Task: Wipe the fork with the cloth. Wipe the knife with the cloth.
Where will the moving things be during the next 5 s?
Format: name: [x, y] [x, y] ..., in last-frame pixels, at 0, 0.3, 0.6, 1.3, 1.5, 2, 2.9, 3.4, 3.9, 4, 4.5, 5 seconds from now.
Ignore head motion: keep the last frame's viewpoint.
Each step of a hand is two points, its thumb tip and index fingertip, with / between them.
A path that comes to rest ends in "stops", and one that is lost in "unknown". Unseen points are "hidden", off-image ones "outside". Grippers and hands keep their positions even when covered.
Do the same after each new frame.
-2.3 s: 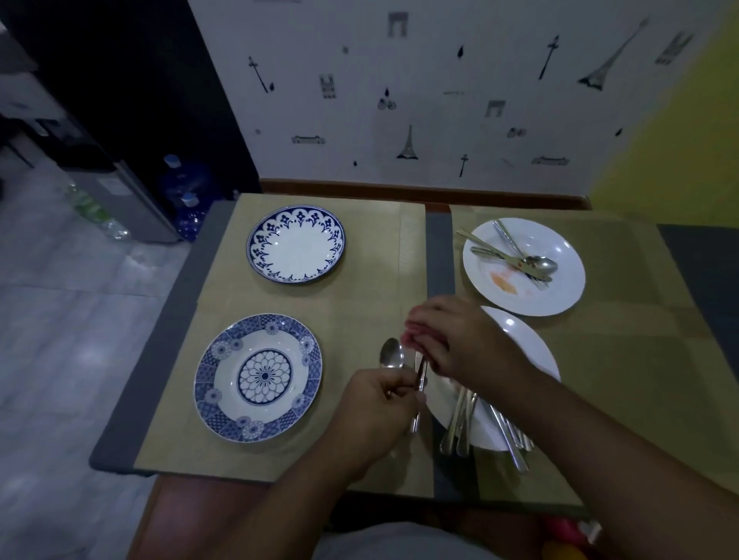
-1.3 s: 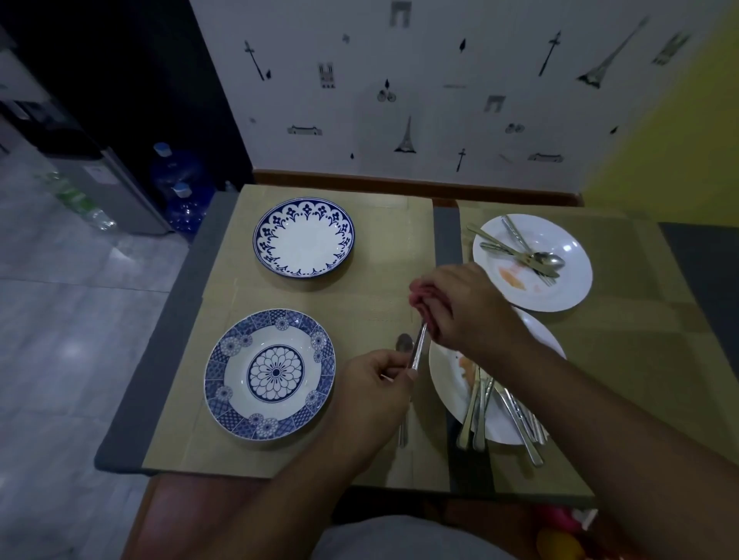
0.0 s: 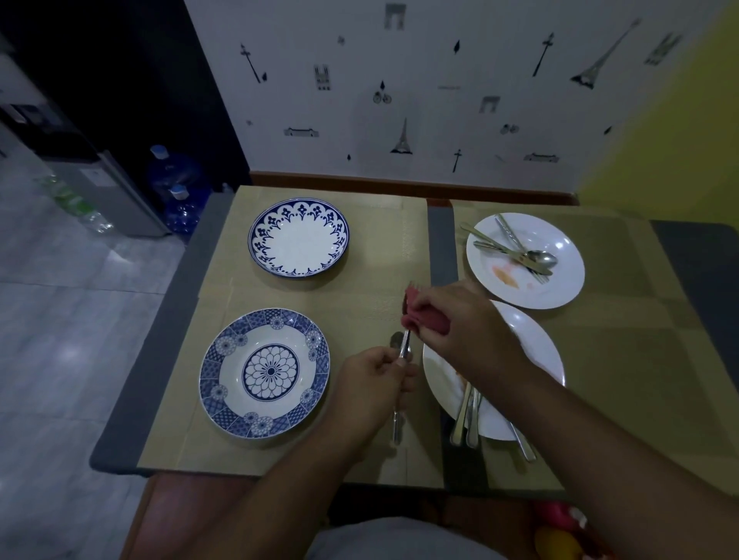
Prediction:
red cloth: [423, 314] [407, 335] [421, 307] [405, 314] [398, 316] [411, 304] [435, 340] [502, 339] [528, 356] [529, 356] [501, 343] [445, 331]
steel fork: [404, 346] [396, 347] [409, 351] [405, 360] [400, 355] [391, 365] [375, 385] [378, 368] stops
steel table knife: hidden hidden hidden hidden hidden hidden hidden [469, 394] [478, 373] [470, 372] [477, 376] [447, 368]
left hand: [401, 360]/[419, 362] [397, 363]/[410, 361] [405, 370]/[412, 361] [404, 382]/[412, 374] [399, 373]/[404, 364] [387, 396]/[392, 386] [380, 399]/[375, 393] [471, 387]/[463, 392] [476, 413]/[466, 411] [472, 412]/[464, 411] [470, 402]/[474, 408] [454, 379]/[454, 386]
right hand: [411, 330]/[412, 308] [403, 353]/[396, 332] [422, 304]/[419, 290] [416, 330]/[407, 320] [419, 342]/[398, 321] [428, 327]/[412, 302] [447, 362]/[434, 336] [508, 356]/[498, 335] [530, 369]/[523, 350] [530, 369]/[523, 351] [510, 345]/[492, 326] [454, 355]/[440, 327]

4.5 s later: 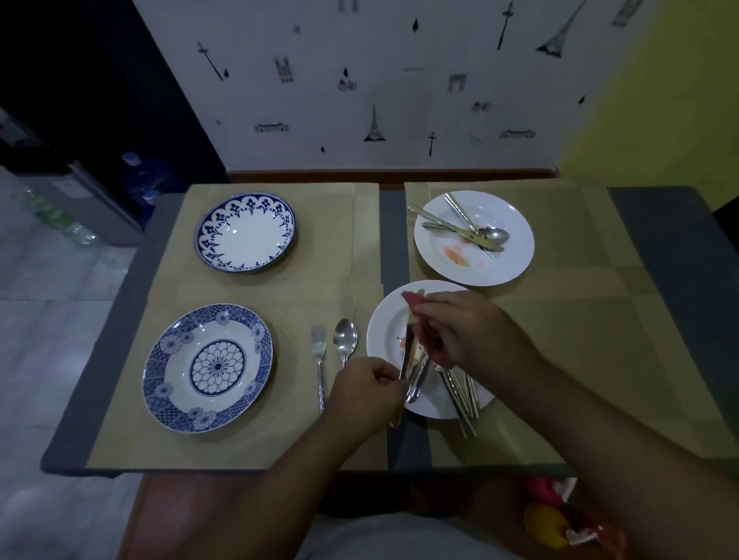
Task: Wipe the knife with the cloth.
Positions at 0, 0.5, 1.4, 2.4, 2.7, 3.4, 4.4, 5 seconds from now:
red cloth: [423, 321] [369, 313] [372, 275] [357, 313] [361, 309] [377, 277] [343, 341] [367, 337]
steel table knife: [408, 356] [369, 349] [352, 340] [351, 331] [355, 339] [348, 340] [289, 373] [294, 365]
left hand: [401, 383]/[404, 387] [377, 359]/[377, 367] [349, 369]/[352, 377] [343, 353]/[361, 349] [351, 366]/[362, 358] [340, 384]/[350, 375] [288, 431]/[285, 385] [298, 412]/[303, 383]
right hand: [428, 321]/[416, 304] [378, 336]/[365, 309] [388, 285]/[376, 287] [373, 332]/[359, 315] [372, 323]/[361, 314] [390, 282]/[375, 273] [358, 342]/[335, 326] [378, 336]/[355, 318]

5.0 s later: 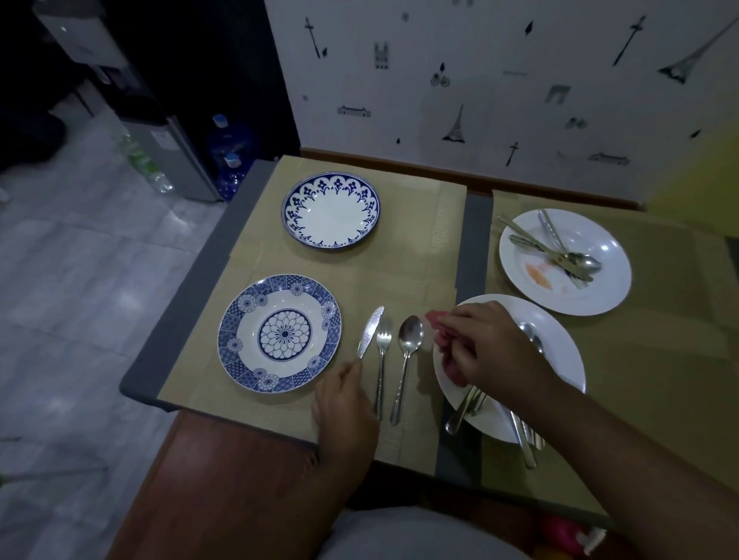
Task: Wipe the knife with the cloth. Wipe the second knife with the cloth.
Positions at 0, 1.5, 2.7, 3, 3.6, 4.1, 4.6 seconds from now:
red cloth: [445, 341] [486, 352] [442, 337] [483, 279] [463, 300] [449, 313] [475, 284]
steel table knife: hidden [490, 385] [437, 350] [443, 345] [437, 340] [435, 350] [450, 348]
left hand: [356, 397]/[365, 370] [466, 408]/[477, 397] [433, 378]/[447, 373] [426, 381]/[442, 377] [420, 362]/[434, 361] [419, 383]/[432, 385] [428, 384]/[444, 383]
right hand: [457, 343]/[436, 319] [494, 373]/[480, 352] [450, 351]/[437, 338] [490, 291]/[479, 281] [470, 315]/[458, 295] [463, 340]/[453, 322] [484, 298]/[474, 301]

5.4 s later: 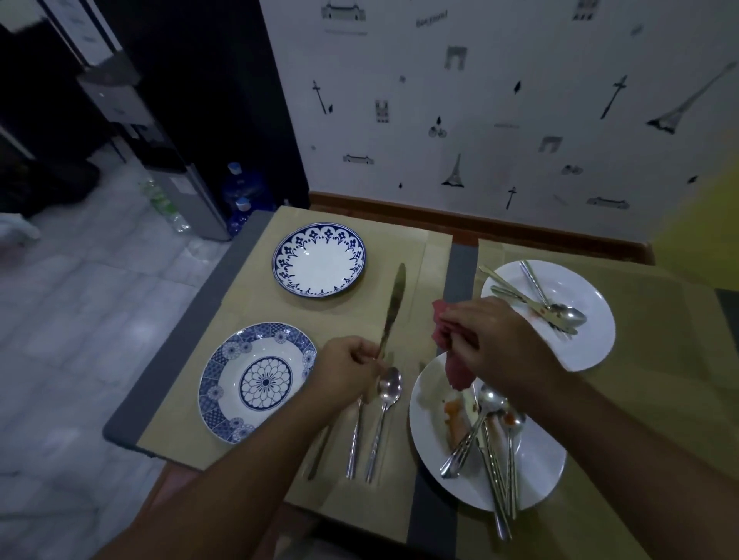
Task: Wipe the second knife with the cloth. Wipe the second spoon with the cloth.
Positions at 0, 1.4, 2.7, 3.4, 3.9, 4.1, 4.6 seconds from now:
red cloth: [450, 344] [443, 312] [501, 358] [535, 419] [470, 387] [452, 399] [442, 400]
steel table knife: [387, 331] [387, 286] [376, 280] stops
steel spoon: [473, 430] [473, 430] hidden [478, 415] [450, 418] [440, 422] [429, 416]
left hand: [382, 361]/[384, 358] [382, 327]/[390, 297] [466, 415]/[456, 416] [458, 446]/[464, 453] [445, 444]/[455, 449] [430, 445]/[445, 456] [413, 437]/[427, 442]
right hand: [456, 336]/[445, 328] [450, 313]/[440, 290] [510, 344]/[495, 336] [545, 391]/[524, 380] [464, 409]/[455, 370] [448, 407]/[441, 394] [439, 391]/[431, 385]

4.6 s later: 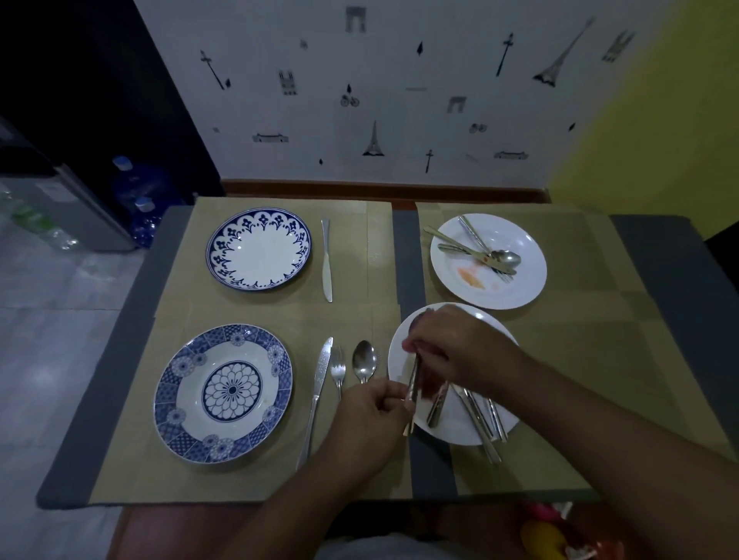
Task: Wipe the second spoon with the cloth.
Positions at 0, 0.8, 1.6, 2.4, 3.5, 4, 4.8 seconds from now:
red cloth: [425, 360] [443, 322] [418, 335] [412, 347] [454, 327] [460, 325] [437, 295]
steel spoon: [415, 379] [395, 335] [398, 352] [398, 381] [396, 330] [377, 307] [359, 271]
left hand: [407, 402]/[421, 403] [382, 372]/[385, 368] [392, 360]/[401, 367] [400, 384]/[408, 374] [397, 361]/[398, 354] [376, 338]/[385, 319] [354, 246]/[356, 248]
right hand: [421, 353]/[411, 349] [438, 309]/[425, 306] [418, 353]/[408, 318] [412, 350]/[401, 343] [453, 313]/[444, 309] [460, 312]/[447, 304] [438, 288]/[425, 281]

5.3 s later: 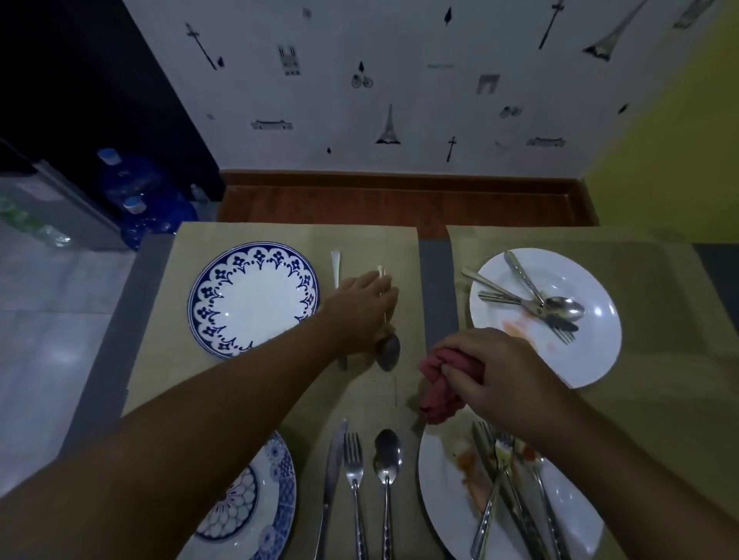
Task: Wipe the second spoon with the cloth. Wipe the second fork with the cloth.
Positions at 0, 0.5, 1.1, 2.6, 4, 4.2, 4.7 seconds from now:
red cloth: [446, 382] [443, 382] [558, 433] [496, 492] [482, 489] [474, 505] [491, 492]
steel fork: [491, 499] [491, 499] [491, 499] [472, 521] [439, 466] [444, 486] [451, 504]
left hand: [391, 331]/[398, 292] [391, 330]/[399, 284] [496, 469]/[478, 451] outside [440, 521]/[469, 538] [452, 547]/[468, 527] outside/[470, 556]
right hand: [446, 372]/[431, 356] [445, 367]/[430, 353] [562, 415]/[550, 415] [495, 516]/[476, 472] [478, 503]/[461, 462] [477, 529]/[456, 489] [492, 481]/[472, 470]

